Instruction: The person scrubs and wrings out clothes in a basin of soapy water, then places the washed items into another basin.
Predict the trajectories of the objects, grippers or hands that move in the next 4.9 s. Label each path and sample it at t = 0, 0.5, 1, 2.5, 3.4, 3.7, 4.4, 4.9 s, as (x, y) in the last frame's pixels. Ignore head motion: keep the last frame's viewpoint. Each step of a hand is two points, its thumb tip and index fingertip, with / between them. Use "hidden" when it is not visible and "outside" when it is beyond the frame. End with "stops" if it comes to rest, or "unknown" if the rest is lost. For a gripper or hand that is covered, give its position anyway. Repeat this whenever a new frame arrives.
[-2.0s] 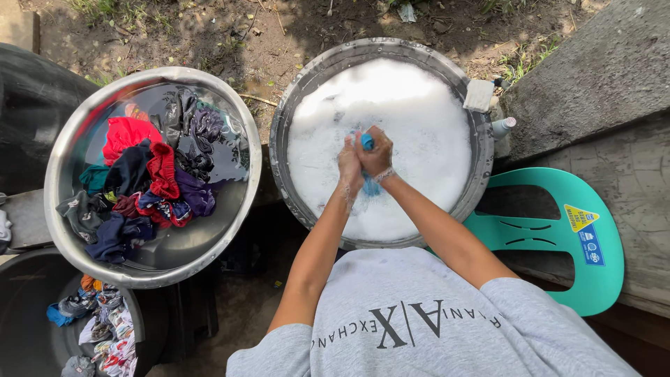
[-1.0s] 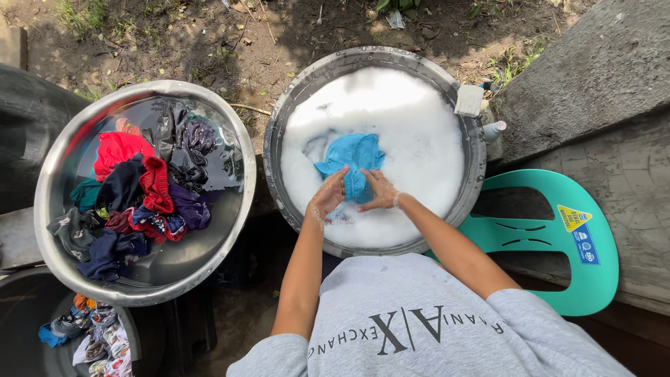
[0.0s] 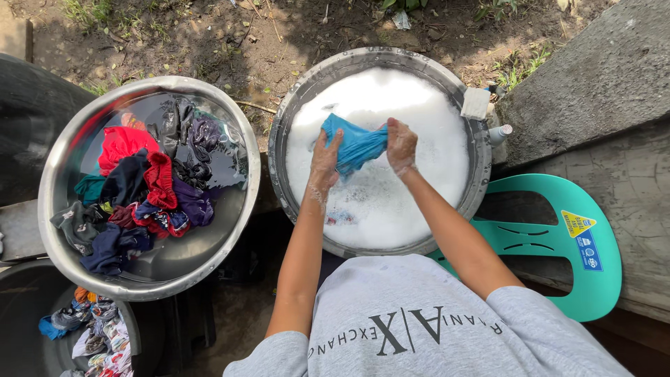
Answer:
light blue underwear: (354, 143) (347, 146) (381, 171) (364, 167) (357, 154) (375, 153) (353, 148) (369, 145)
left hand: (337, 131)/(337, 128) (319, 126)/(327, 123) (349, 143)/(361, 146) (357, 152)/(365, 147) (349, 140)/(358, 145) (347, 137)/(358, 143) (341, 124)/(348, 122) (340, 131)/(344, 129)
right hand: (389, 122)/(385, 131) (372, 154)/(367, 141) (345, 141)/(351, 150) (373, 181)/(372, 138) (345, 147)/(356, 149) (351, 143)/(352, 150) (362, 154)/(362, 135) (397, 131)/(390, 125)

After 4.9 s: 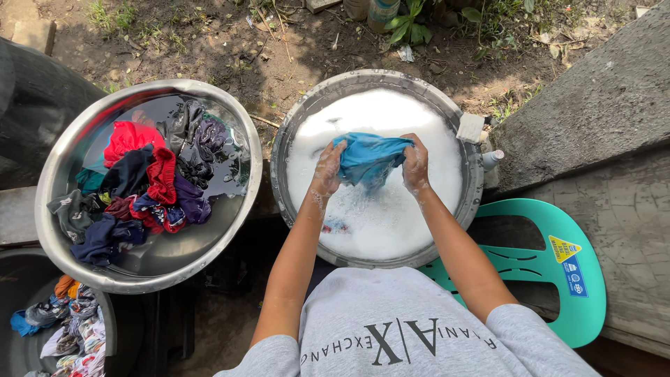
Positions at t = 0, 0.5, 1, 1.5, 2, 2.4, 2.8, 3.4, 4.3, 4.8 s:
light blue underwear: (372, 157) (366, 169) (369, 161) (369, 173) (364, 164) (365, 175) (372, 176) (362, 156) (375, 172) (362, 171)
left hand: (345, 141)/(348, 140) (359, 154)/(367, 158) (348, 146)/(353, 138) (365, 156)/(368, 154) (327, 145)/(351, 144) (337, 149)/(363, 159) (345, 151)/(357, 150) (332, 146)/(337, 151) (343, 157)/(357, 155) (348, 157)/(360, 159)
right hand: (399, 146)/(393, 140) (363, 143)/(363, 148) (415, 132)/(410, 148) (367, 146)/(363, 159) (401, 126)/(393, 135) (366, 205)/(368, 184) (343, 164)/(342, 161) (422, 130)/(415, 142) (337, 170)/(339, 160) (351, 149)/(359, 150)

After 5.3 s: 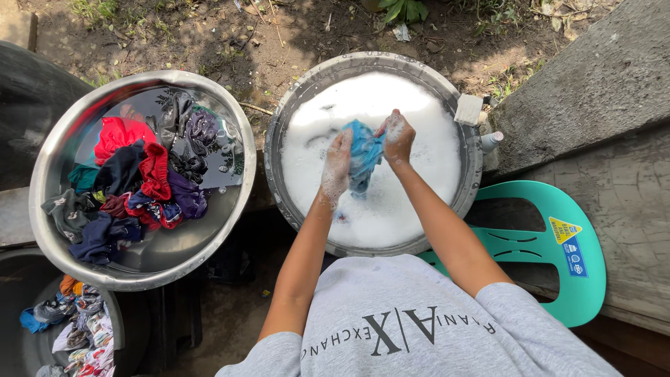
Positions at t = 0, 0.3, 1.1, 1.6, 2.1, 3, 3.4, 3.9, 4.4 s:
light blue underwear: (363, 153) (365, 145) (345, 165) (352, 164) (367, 162) (371, 166) (355, 160) (359, 155) (347, 148)
left hand: (346, 133)/(351, 134) (333, 134)/(330, 125) (336, 147)/(343, 142) (340, 142)/(352, 153) (349, 138)/(362, 140) (341, 149)/(352, 144) (352, 144)/(357, 141) (355, 148)/(344, 127) (309, 133)/(320, 130)
right hand: (391, 118)/(383, 132) (415, 115)/(412, 125) (335, 174)/(336, 158) (338, 152)/(348, 156) (378, 116)/(378, 112) (336, 166)/(333, 157) (356, 153)/(357, 154) (379, 163)/(387, 123) (372, 143)/(362, 126)

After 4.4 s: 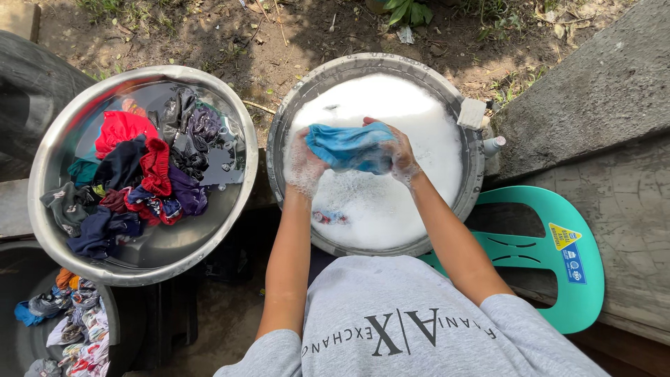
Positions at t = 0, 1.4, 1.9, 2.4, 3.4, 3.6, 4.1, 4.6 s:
light blue underwear: (351, 147) (361, 160) (345, 179) (343, 173) (339, 157) (336, 149) (338, 172) (335, 181)
left hand: (312, 130)/(324, 127) (335, 143)/(339, 147) (345, 182)/(326, 169) (348, 187)/(336, 178) (307, 137)/(313, 131) (298, 128)/(307, 121) (327, 176)/(319, 175) (336, 188)/(332, 190)
right hand: (375, 143)/(366, 125) (416, 126)/(401, 134) (347, 209)/(341, 173) (353, 200)/(349, 177) (377, 165)/(370, 154) (377, 158)/(385, 148) (359, 179)/(355, 161) (355, 197)/(356, 184)

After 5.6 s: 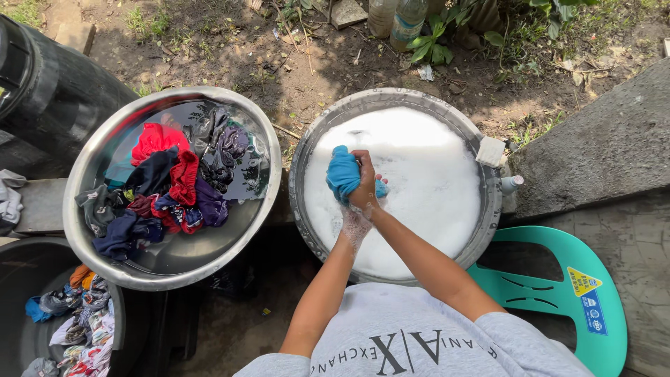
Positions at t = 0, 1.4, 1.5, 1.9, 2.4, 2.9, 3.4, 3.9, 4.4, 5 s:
light blue underwear: (343, 174) (369, 189) (373, 183) (384, 184) (370, 193) (357, 202) (304, 195) (145, 230) (96, 315) (96, 315)
left hand: (361, 176)/(343, 169) (392, 166)/(391, 178) (396, 172)/(391, 180) (389, 193)/(380, 190) (380, 204)/(376, 203) (364, 185)/(361, 187) (259, 206)/(271, 199) (182, 310)/(190, 297) (180, 288)/(190, 276) (312, 179)/(320, 174)
right hand: (348, 168)/(354, 156) (353, 200)/(359, 203) (352, 208)/(358, 209) (349, 219)/(348, 219) (344, 225)/(346, 219) (353, 234)/(354, 232) (304, 196)/(305, 186) (136, 240)/(138, 233) (198, 240)/(193, 234) (361, 169)/(359, 160)

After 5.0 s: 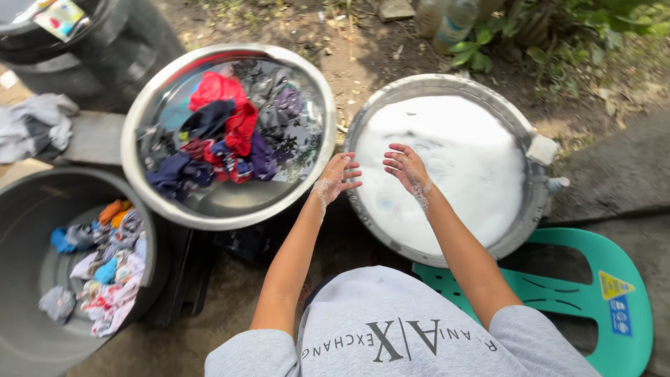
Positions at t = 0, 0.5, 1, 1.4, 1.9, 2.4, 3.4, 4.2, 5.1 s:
dark navy patterned garment: hidden hidden hidden (414, 191) (438, 172) (450, 182) (423, 213) (439, 179) (430, 175)
left hand: (347, 158)/(353, 155) (374, 164)/(364, 154) (401, 208)/(386, 199) (391, 166)/(382, 165) (398, 195)/(399, 172) (376, 200)/(379, 183) (375, 167)/(378, 175) (397, 184)/(398, 156) (435, 158)/(432, 156)
right hand: (393, 155)/(391, 147) (471, 191)/(486, 184) (405, 202)/(405, 200) (451, 168)/(450, 161) (473, 155)/(471, 142) (508, 157)/(508, 144) (441, 166)/(447, 161) (461, 165)/(458, 157) (450, 146)/(460, 139)

